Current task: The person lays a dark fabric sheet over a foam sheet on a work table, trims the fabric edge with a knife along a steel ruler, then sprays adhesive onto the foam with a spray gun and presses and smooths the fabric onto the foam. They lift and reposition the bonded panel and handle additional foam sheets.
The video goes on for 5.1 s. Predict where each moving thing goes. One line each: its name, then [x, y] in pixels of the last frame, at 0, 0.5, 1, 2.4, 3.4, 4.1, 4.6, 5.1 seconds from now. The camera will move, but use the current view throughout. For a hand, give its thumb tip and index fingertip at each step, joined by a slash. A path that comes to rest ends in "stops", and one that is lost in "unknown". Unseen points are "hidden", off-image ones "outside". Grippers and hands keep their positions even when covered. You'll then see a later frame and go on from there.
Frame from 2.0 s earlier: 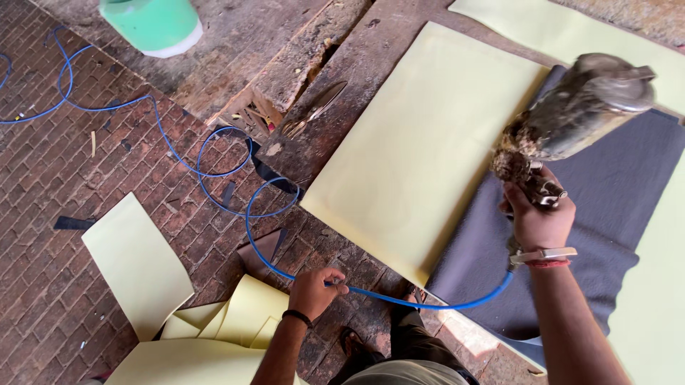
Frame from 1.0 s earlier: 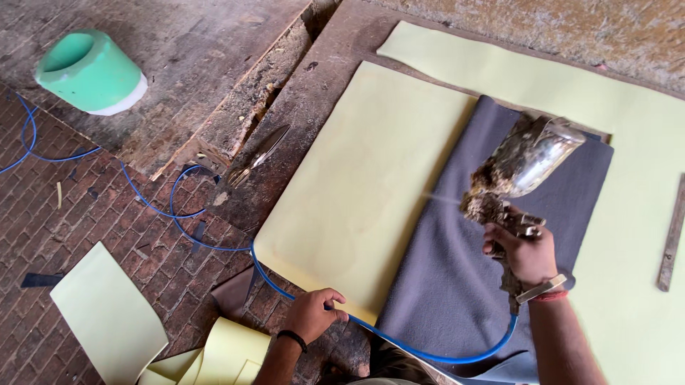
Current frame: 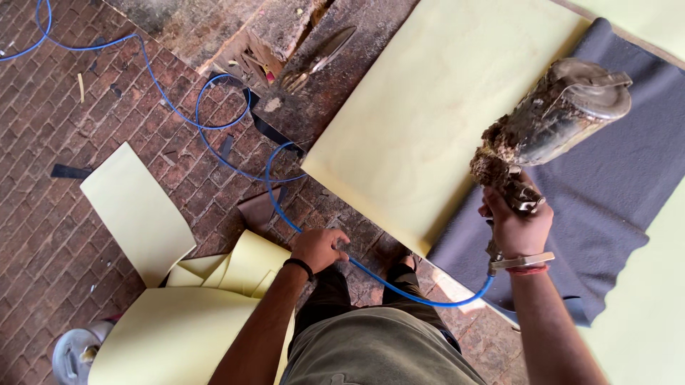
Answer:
metal spray gun: [527, 139] [418, 188] [399, 80] [317, 15] stops
blue air hose: [283, 216] [246, 202] [197, 173] [221, 117] stops
dark fabric sheet: [583, 182] [583, 182] [583, 182] [583, 182] [575, 205] [590, 208] [579, 199] [499, 194]
left hand: [350, 261]/[347, 242] [293, 262]/[296, 242] [246, 209]/[245, 192] [285, 205]/[292, 197] [511, 330]/[520, 299] [539, 314]/[563, 317] [439, 213]/[444, 205] [310, 173]/[301, 177]
right hand: [488, 195]/[492, 182] [405, 233]/[408, 228] [378, 117]/[390, 108] [412, 207]/[422, 205] [535, 314]/[535, 312] [602, 276]/[577, 271] [643, 139]/[619, 127] [484, 161]/[479, 151]

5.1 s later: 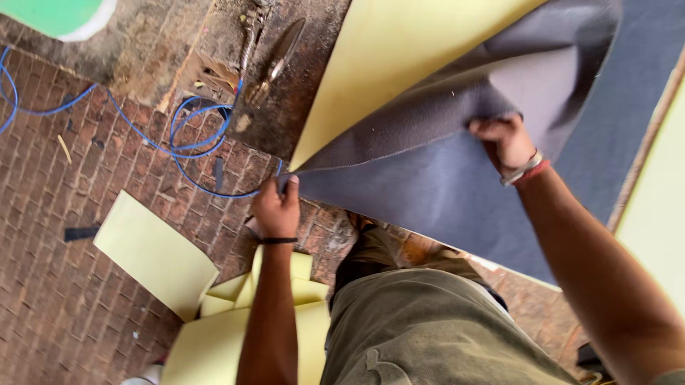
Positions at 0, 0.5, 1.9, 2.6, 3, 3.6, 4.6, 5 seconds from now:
dark fabric sheet: [492, 150] [453, 138] [498, 121] [496, 86] [492, 103] [477, 78] [496, 98] [485, 82]
square pale yellow foam sheet: [396, 48] [396, 48] [396, 48] [396, 48] [396, 48] hidden outside outside
left hand: [294, 177]/[287, 184] [301, 184]/[300, 191] [422, 198]/[433, 169] [401, 96]/[393, 73] [406, 49]/[451, 42] outside outside outside
right hand: [469, 118]/[462, 109] [390, 139]/[396, 126] [488, 162]/[506, 163] [428, 34]/[428, 31] [408, 4]/[439, 11] outside outside outside

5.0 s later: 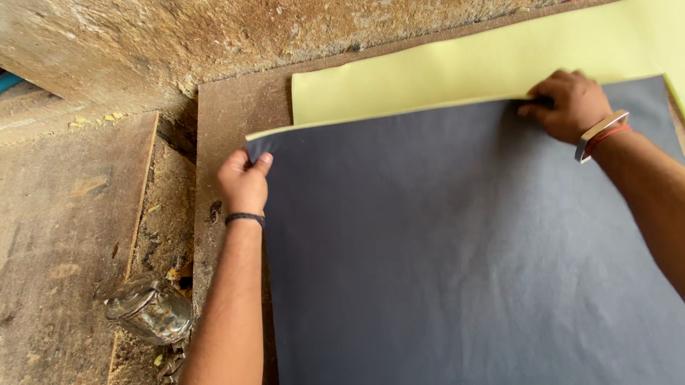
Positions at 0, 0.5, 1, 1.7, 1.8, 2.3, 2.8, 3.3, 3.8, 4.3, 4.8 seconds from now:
metal spray gun: [158, 315] [158, 315] [158, 315] [158, 315] [158, 315] [158, 315] [158, 315] [158, 315] [158, 315] [158, 315] [190, 295]
dark fabric sheet: [471, 257] [489, 284] [489, 284] [489, 284] [489, 284] [489, 284] [465, 294] [395, 317] [395, 336] stops
square pale yellow foam sheet: [391, 113] hidden hidden hidden hidden hidden [578, 258] stops
left hand: [269, 157]/[267, 153] [376, 205]/[360, 166] [354, 170]/[331, 140] outside outside outside outside outside outside outside [220, 324]/[215, 331]
right hand: [516, 111]/[525, 97] [398, 208]/[397, 166] [414, 219]/[421, 177] outside outside outside outside outside outside outside outside

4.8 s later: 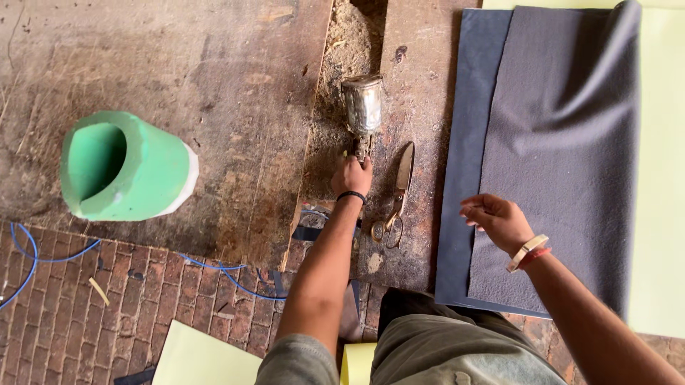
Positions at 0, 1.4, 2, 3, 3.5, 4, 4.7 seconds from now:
metal spray gun: [363, 123] outside outside outside outside outside outside
blue air hose: [225, 271] [358, 284] [452, 293] [484, 297] [485, 314] [452, 319] [435, 304]
left hand: [369, 157]/[356, 165] [543, 263]/[548, 225] [548, 296]/[533, 296] [573, 284]/[552, 286] [577, 328]/[556, 316] [542, 366]/[528, 341] [531, 316]/[515, 305]
right hand: [468, 211]/[463, 205] [632, 173]/[637, 164] outside outside outside outside outside

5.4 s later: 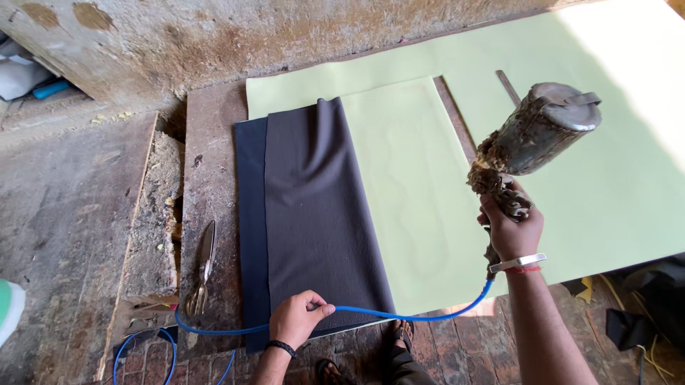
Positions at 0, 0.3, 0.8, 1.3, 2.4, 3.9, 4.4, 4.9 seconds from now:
metal spray gun: [514, 158] [561, 198] [549, 275] [524, 219] [597, 293] [179, 219] [171, 226] [171, 226]
blue air hose: [246, 330] [265, 328] [274, 330] [256, 342] [282, 353] [155, 343] stops
dark fabric sheet: [310, 219] [310, 219] [310, 219] [310, 219] [310, 219] [310, 219] [314, 233] [274, 245]
left hand: [333, 307]/[323, 307] [356, 314]/[346, 311] [368, 339]/[358, 331] [347, 338]/[337, 332] [378, 371]/[369, 355] [205, 258]/[204, 256] [227, 289]/[231, 278] [314, 306]/[318, 287]
right hand: [484, 197]/[496, 178] [531, 233]/[543, 216] [525, 314]/[532, 296] [501, 258]/[507, 241] [569, 331]/[575, 316] [280, 307]/[291, 278] [300, 317]/[305, 299] [377, 310]/[363, 295]

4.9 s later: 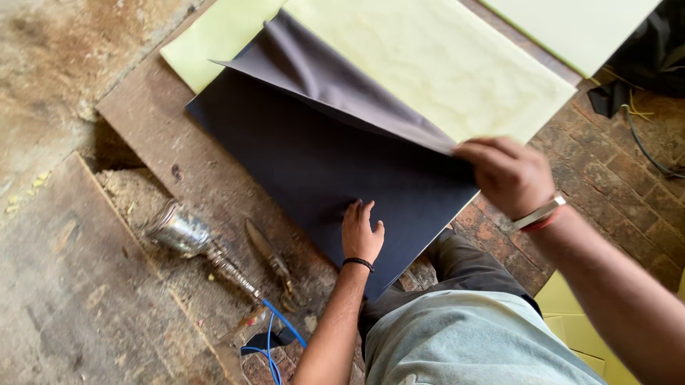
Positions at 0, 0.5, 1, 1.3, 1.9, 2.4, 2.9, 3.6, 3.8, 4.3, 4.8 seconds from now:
dark fabric sheet: [337, 166] [388, 126] [381, 133] [381, 137] [375, 133] [375, 133] [369, 110] [370, 119] [357, 98] [360, 76] [354, 82]
left hand: [379, 220]/[371, 201] [428, 158]/[404, 136] [520, 88]/[506, 60] [508, 136]/[495, 110] [488, 76]/[471, 54] [437, 112]/[419, 89] [441, 24]/[420, 1] [334, 53]/[314, 42] [334, 6]/outside outside outside
right hand: [480, 158]/[461, 152] [577, 83]/[580, 82] [540, 109]/[551, 106] [535, 108]/[551, 102] [536, 109]/[538, 104] [482, 113]/[490, 80] [488, 116]/[498, 80] [381, 70]/[369, 44] [371, 74]/[354, 56] outside outside

